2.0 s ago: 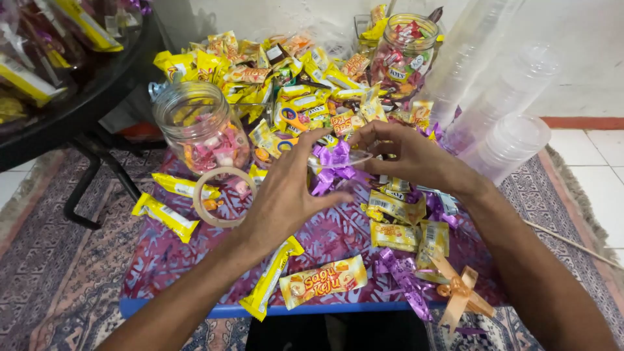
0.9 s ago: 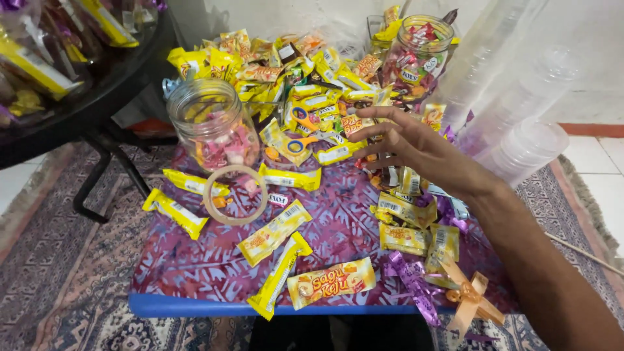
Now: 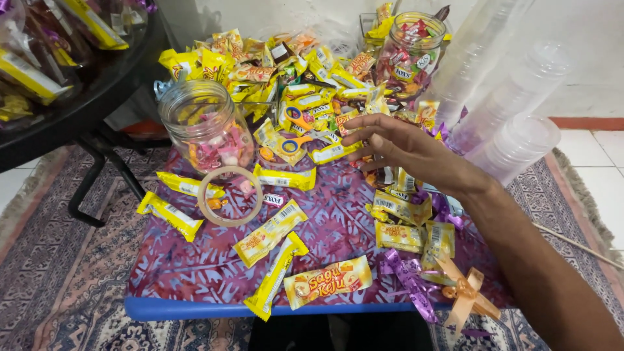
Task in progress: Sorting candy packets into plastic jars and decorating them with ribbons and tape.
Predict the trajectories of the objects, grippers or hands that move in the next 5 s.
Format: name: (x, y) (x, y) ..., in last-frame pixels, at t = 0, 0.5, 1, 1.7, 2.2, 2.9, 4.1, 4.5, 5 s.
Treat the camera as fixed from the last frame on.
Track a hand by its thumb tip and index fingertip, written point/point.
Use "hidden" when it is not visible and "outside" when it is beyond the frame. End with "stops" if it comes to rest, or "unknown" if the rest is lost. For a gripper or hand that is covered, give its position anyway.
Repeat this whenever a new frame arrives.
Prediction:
clear plastic cup: hidden hidden hidden hidden (537, 146) (524, 150) (393, 62) (377, 93) (347, 154)
left hand: (89, 180)/(64, 155) (100, 208)/(82, 190) unknown
right hand: (373, 140)/(343, 127) (374, 140)/(347, 134) (379, 126)/(378, 108) (365, 149)/(366, 137) (617, 122)/(623, 88) (472, 195)/(489, 170) (473, 130)/(504, 57) (380, 127)/(393, 48) (361, 174)/(350, 129)

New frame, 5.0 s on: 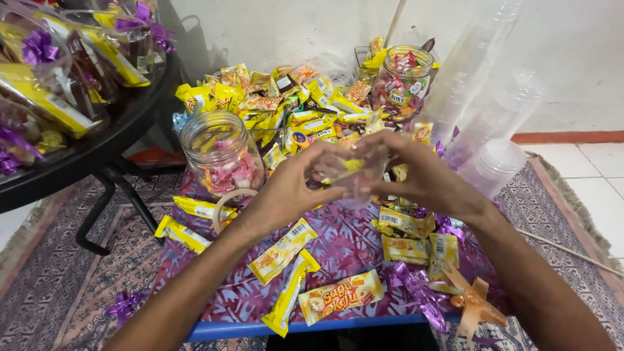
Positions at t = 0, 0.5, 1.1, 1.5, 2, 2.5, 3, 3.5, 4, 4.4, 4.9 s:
clear plastic cup: (353, 174) (359, 194) (365, 192) (365, 201) (371, 205) (376, 201) (371, 204) (369, 196) stops
yellow wafer packet: (343, 171) (343, 171) (349, 146) (373, 183) (360, 215) (360, 214) (361, 212) (355, 202) (356, 201) stops
left hand: (351, 193)/(351, 154) (329, 166)/(331, 158) (339, 160)/(336, 140) (352, 186)/(375, 155) (368, 203)/(367, 186) (363, 194)/(367, 189) (364, 191)/(378, 185) (298, 204)/(307, 191) (329, 143)/(337, 138) (361, 128)/(355, 115) (341, 86)/(337, 81)
right hand: (366, 191)/(354, 151) (362, 221)/(353, 175) (369, 225)/(360, 170) (370, 220)/(367, 171) (367, 224)/(363, 166) (366, 219)/(363, 163) (366, 219)/(366, 166) (366, 223)/(367, 166) (374, 234)/(369, 161) (473, 122)/(416, 104) (415, 154)/(408, 129)

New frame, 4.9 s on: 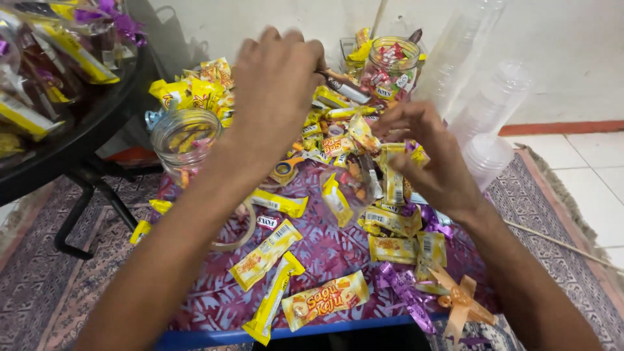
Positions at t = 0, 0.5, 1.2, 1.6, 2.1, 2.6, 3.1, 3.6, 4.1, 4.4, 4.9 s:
yellow wafer packet: (335, 200) (335, 200) (336, 205) (342, 210) stops
brown and orange snack packet: (343, 87) (373, 128) (362, 167) (354, 179) (351, 185) (351, 179) (350, 186) (352, 175) (350, 181) (350, 177) (351, 176)
left hand: (318, 79)/(314, 73) (338, 165)/(366, 118) (328, 224)/(321, 182) (306, 212)/(332, 191) (313, 213)/(329, 194) (321, 211)/(327, 196) (320, 218)/(324, 203) (329, 217)/(324, 202) (331, 207)/(321, 204) stops
right hand: (395, 151)/(387, 124) (372, 174)/(392, 113) (365, 188)/(366, 149) (363, 192)/(356, 163) (362, 181)/(360, 169) (352, 192)/(351, 172) (360, 188)/(366, 174) (358, 184)/(359, 187) (378, 179)/(356, 191) (362, 200)/(354, 195) (367, 206)/(361, 193)

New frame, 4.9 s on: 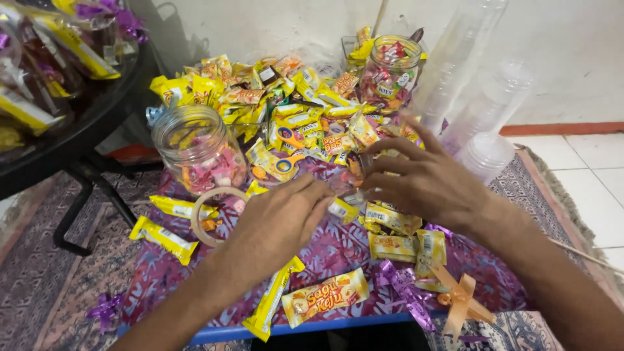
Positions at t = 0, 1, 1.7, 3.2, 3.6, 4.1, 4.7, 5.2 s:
clear plastic cup: (345, 190) (350, 189) (351, 190) (356, 198) (354, 199) (355, 193) stops
yellow wafer packet: (341, 209) (344, 205) (345, 205) (349, 206) stops
second yellow wafer packet: (341, 112) (341, 112) (344, 112) (360, 186) (354, 187) (347, 189) (342, 195) (343, 197)
left hand: (332, 203)/(326, 201) (319, 136)/(324, 127) (340, 134)/(329, 128) (359, 190)/(363, 181) (347, 181)/(353, 176) (381, 216)/(361, 190) (345, 229)/(351, 189) (343, 233)/(355, 203)
right hand: (370, 204)/(364, 191) (372, 188)/(351, 192) (372, 194)/(356, 191) (371, 198)/(361, 190) (370, 196)/(358, 191) (370, 200)/(366, 186) (366, 203)/(363, 189) (368, 204)/(363, 190)

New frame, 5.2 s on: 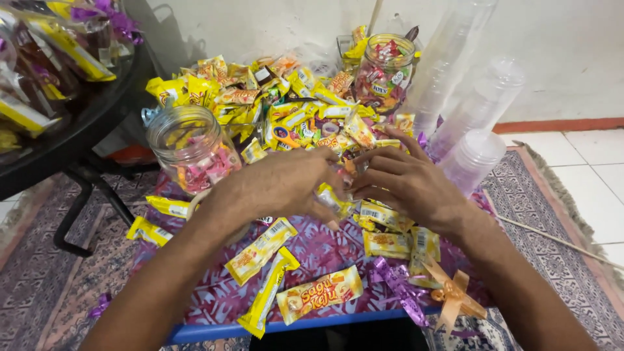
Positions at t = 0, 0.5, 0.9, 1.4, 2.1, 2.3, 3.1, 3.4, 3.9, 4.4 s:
left hand: (333, 231)/(344, 202) (325, 230)/(321, 190) (329, 205)/(329, 195) (327, 199)/(328, 190) (346, 157)/(331, 156) (325, 81)/(326, 94) (292, 65)/(303, 46) (296, 78)/(306, 67) (314, 30)/(320, 32) (354, 20)/(344, 35)
right hand: (356, 202)/(352, 189) (355, 200)/(352, 187) (354, 200)/(361, 184) (354, 192)/(360, 181) (358, 199)/(351, 186) (357, 198)/(352, 185) (360, 189)/(352, 185) (360, 197)/(353, 186) (364, 187)/(354, 186) (364, 189)/(353, 186)

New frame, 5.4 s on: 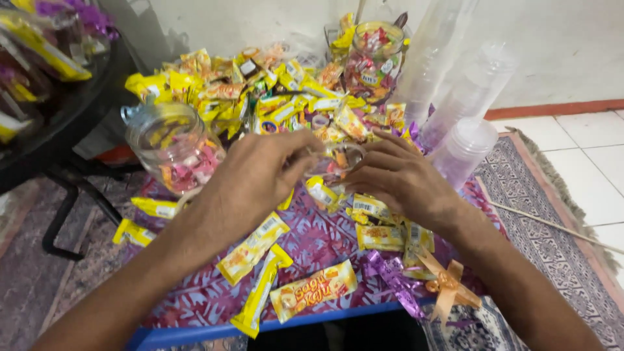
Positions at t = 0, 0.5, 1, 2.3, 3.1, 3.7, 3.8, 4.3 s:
clear plastic lid: (336, 158) (337, 161) (341, 121) (334, 163) (335, 167) (332, 172) stops
left hand: (318, 162)/(324, 161) (317, 158)/(326, 151) (318, 135)/(324, 122) (323, 156)/(318, 157) (315, 156)/(318, 159) (330, 188)/(321, 171) (327, 189)/(320, 175) (325, 184)/(325, 168)
right hand: (351, 197)/(342, 181) (350, 196)/(343, 182) (351, 195)/(345, 184) (346, 190)/(345, 171) (347, 177)/(369, 131) (337, 176)/(336, 165) (338, 177)/(335, 166) (343, 174)/(339, 162)

